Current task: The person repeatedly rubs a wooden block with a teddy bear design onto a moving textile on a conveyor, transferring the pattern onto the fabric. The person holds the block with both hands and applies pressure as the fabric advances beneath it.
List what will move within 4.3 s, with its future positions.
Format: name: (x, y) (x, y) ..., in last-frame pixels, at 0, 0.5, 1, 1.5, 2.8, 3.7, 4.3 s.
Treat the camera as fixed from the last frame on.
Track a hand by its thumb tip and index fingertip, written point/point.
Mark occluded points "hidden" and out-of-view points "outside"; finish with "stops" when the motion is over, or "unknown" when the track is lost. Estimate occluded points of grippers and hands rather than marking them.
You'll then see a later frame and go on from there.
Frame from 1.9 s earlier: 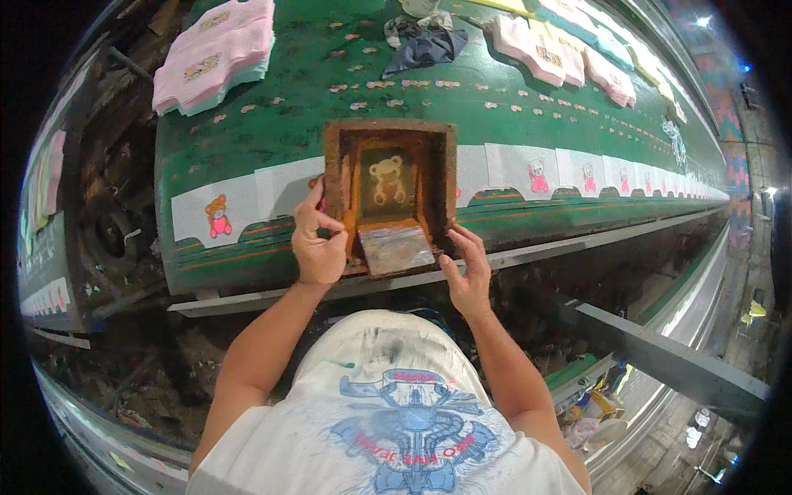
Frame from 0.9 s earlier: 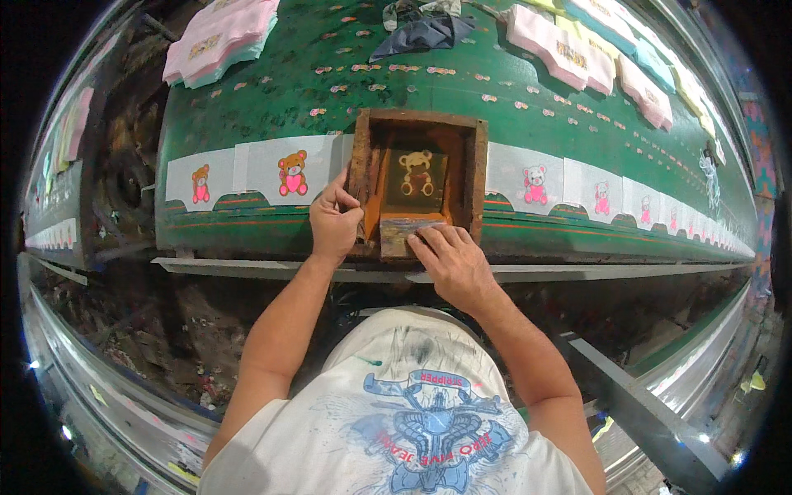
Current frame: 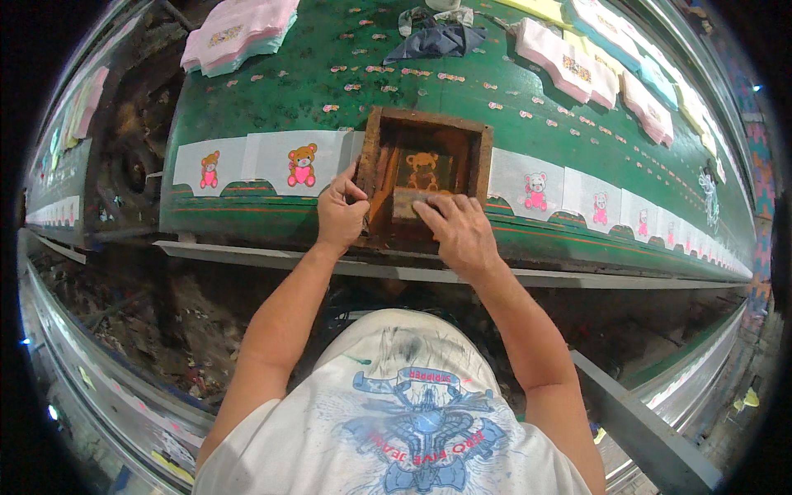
wooden screen-printing frame with teddy bear stencil: (424, 183) (427, 182) (429, 177) (512, 185) (529, 190) (530, 184) (473, 193)
flat ink-stained squeegee: (422, 204) (423, 230) (430, 231) (509, 238) (546, 154) (539, 232) (482, 267)
left hand: (364, 202)/(362, 173) (372, 200)/(371, 199) (375, 197)/(373, 196) (454, 206)/(455, 203) (480, 202)/(482, 190) (480, 197)/(480, 194) (391, 254)/(379, 256)
right hand: (441, 226)/(421, 203) (436, 257)/(421, 231) (465, 247)/(474, 226) (540, 259)/(547, 240) (560, 165)/(547, 147) (541, 257)/(545, 230) (551, 247)/(542, 203)

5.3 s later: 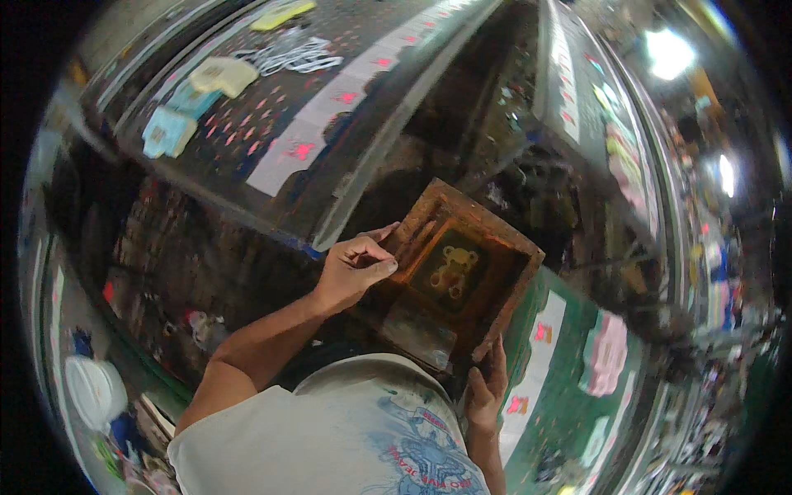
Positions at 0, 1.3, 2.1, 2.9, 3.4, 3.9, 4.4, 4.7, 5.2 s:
wooden screen-printing frame with teddy bear stencil: (453, 275) (312, 201) (304, 151) (309, 163) (310, 160) (312, 159) (312, 160) (313, 165) (347, 115)
flat ink-stained squeegee: (418, 335) (365, 225) (339, 166) (341, 169) (335, 155) (282, 138) (330, 164) (344, 172) (379, 125)
left hand: (395, 271)/(391, 268) (306, 285)/(290, 268) (291, 200)/(287, 191) (303, 212)/(301, 208) (306, 207)/(305, 206) (310, 209)/(304, 202) (307, 207)/(293, 195) (306, 215)/(296, 202) (340, 157)/(337, 150)
right hand: (473, 375)/(496, 338) (393, 179)/(357, 164) (356, 134)/(345, 129) (363, 162)/(345, 165) (343, 140)/(328, 148) (298, 123)/(280, 132) (345, 159)/(326, 166) (365, 173)/(345, 172) (397, 106)/(386, 97)

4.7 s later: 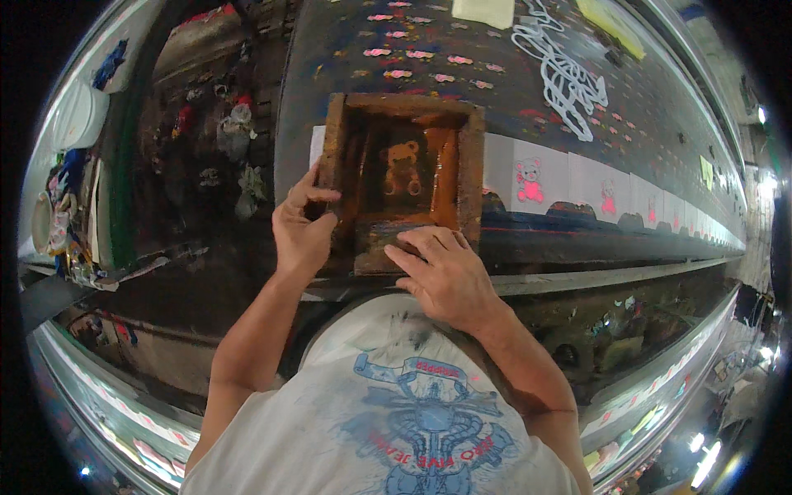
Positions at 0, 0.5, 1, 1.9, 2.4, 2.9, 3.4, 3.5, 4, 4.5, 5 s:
wooden screen-printing frame with teddy bear stencil: (402, 183) (501, 193) (525, 195) (525, 189) (524, 192) (519, 194) (588, 200) (597, 204) (607, 207) (595, 203) (600, 203)
flat ink-stained squeegee: (394, 249) (502, 251) (523, 250) (536, 184) (532, 201) (529, 252) (588, 248) (598, 249) (609, 251) (611, 249) (614, 167)
left hand: (326, 216)/(333, 196) (429, 217)/(432, 213) (455, 217)/(457, 213) (466, 219)/(470, 212) (466, 216)/(473, 191) (458, 217)/(469, 196) (533, 214)/(547, 210) (546, 216)/(559, 210) (555, 221)/(564, 213) (557, 224)/(562, 220) (561, 223)/(565, 222)
right hand: (408, 277)/(395, 250) (544, 256)/(553, 234) (540, 287)/(543, 268) (563, 188)/(547, 171) (551, 217)/(531, 196) (537, 277)/(539, 251) (606, 257)/(614, 239) (613, 258)/(622, 241) (616, 271)/(625, 255) (617, 261)/(611, 246) (626, 178)/(620, 161)

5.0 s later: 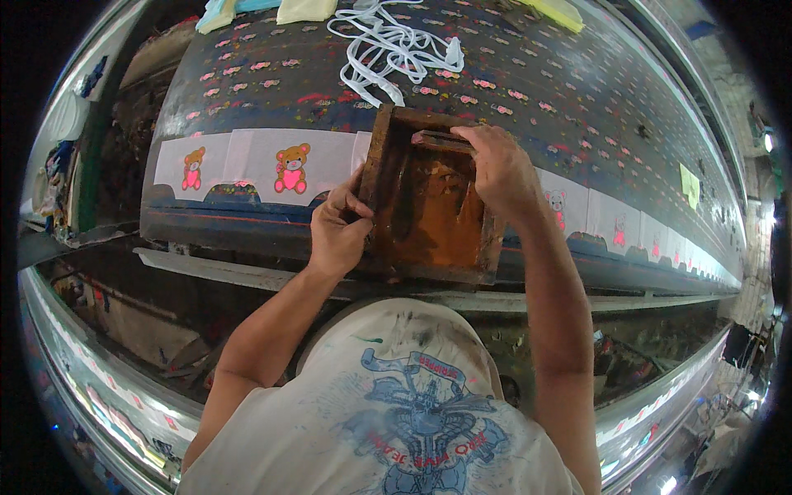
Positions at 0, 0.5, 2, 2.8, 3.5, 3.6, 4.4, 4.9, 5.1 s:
wooden screen-printing frame with teddy bear stencil: (436, 196) (434, 198) (551, 223) (541, 214) (548, 218) (548, 218) (589, 228) (613, 238) (614, 239)
flat ink-stained squeegee: (444, 142) (425, 237) (548, 269) (562, 250) (559, 228) (555, 238) (587, 275) (613, 276) (615, 277)
left hand: (367, 220)/(363, 217) (367, 219)/(366, 214) (482, 230)/(486, 222) (488, 231)/(489, 192) (493, 225)/(501, 206) (494, 225)/(503, 205) (533, 236)/(544, 234) (564, 242)/(571, 235) (567, 245)/(574, 237)
right hand: (475, 157)/(454, 133) (451, 258)/(426, 232) (564, 293)/(576, 275) (578, 255)/(566, 236) (569, 246)/(555, 222) (565, 258)/(552, 234) (607, 283)/(613, 266) (628, 289)/(635, 274) (623, 293)/(633, 279)

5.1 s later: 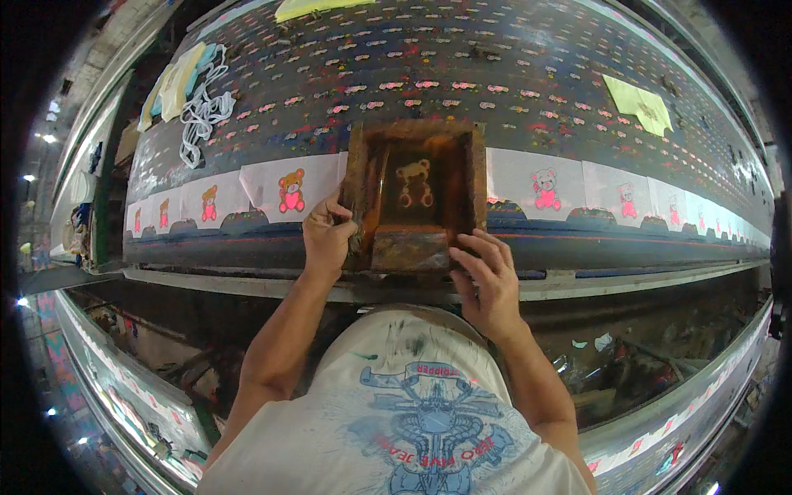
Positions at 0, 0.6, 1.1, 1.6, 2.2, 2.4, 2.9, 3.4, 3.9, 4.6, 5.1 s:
wooden screen-printing frame with teddy bear stencil: (413, 199) (421, 194) (424, 196) (428, 196) (466, 187) (515, 193) (542, 200) (531, 199) (540, 200) (536, 200) (568, 198)
flat ink-stained squeegee: (410, 251) (420, 220) (419, 156) (415, 242) (469, 245) (522, 248) (549, 248) (549, 248) (546, 155) (549, 248) (568, 252)
left hand: (352, 225)/(346, 213) (362, 225)/(357, 191) (369, 227)/(367, 218) (374, 228)/(372, 223) (402, 216)/(390, 177) (450, 215)/(446, 186) (474, 222)/(472, 211) (477, 222)/(473, 194) (486, 227)/(479, 189) (483, 224)/(473, 184) (504, 218)/(507, 206)
right hand: (452, 275)/(452, 249) (454, 226)/(434, 207) (455, 171)/(427, 151) (449, 267)/(418, 241) (511, 266)/(520, 239) (554, 270)/(563, 243) (578, 274)/(586, 249) (563, 264)/(550, 244) (568, 165)/(554, 149) (562, 266)/(547, 243) (608, 262)/(613, 240)

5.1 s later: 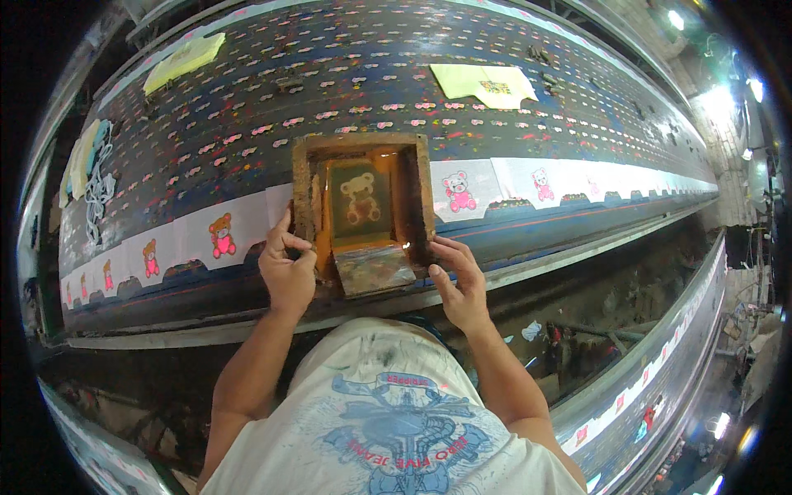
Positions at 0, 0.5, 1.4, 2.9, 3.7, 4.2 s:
wooden screen-printing frame with teddy bear stencil: (364, 213) (457, 200) (451, 200) (465, 206) (538, 193) (519, 196)
flat ink-stained squeegee: (374, 269) (466, 246) (473, 230) (476, 251) (547, 233) (555, 230)
left hand: (307, 249)/(302, 237) (399, 230)/(396, 225) (405, 233)/(400, 224) (410, 185)/(415, 160) (491, 179)/(493, 159) (487, 179)/(487, 173)
right hand: (428, 268)/(432, 243) (513, 256)/(514, 235) (495, 231)/(476, 218) (510, 253)/(513, 231) (580, 237)/(580, 220) (561, 248)/(557, 228)

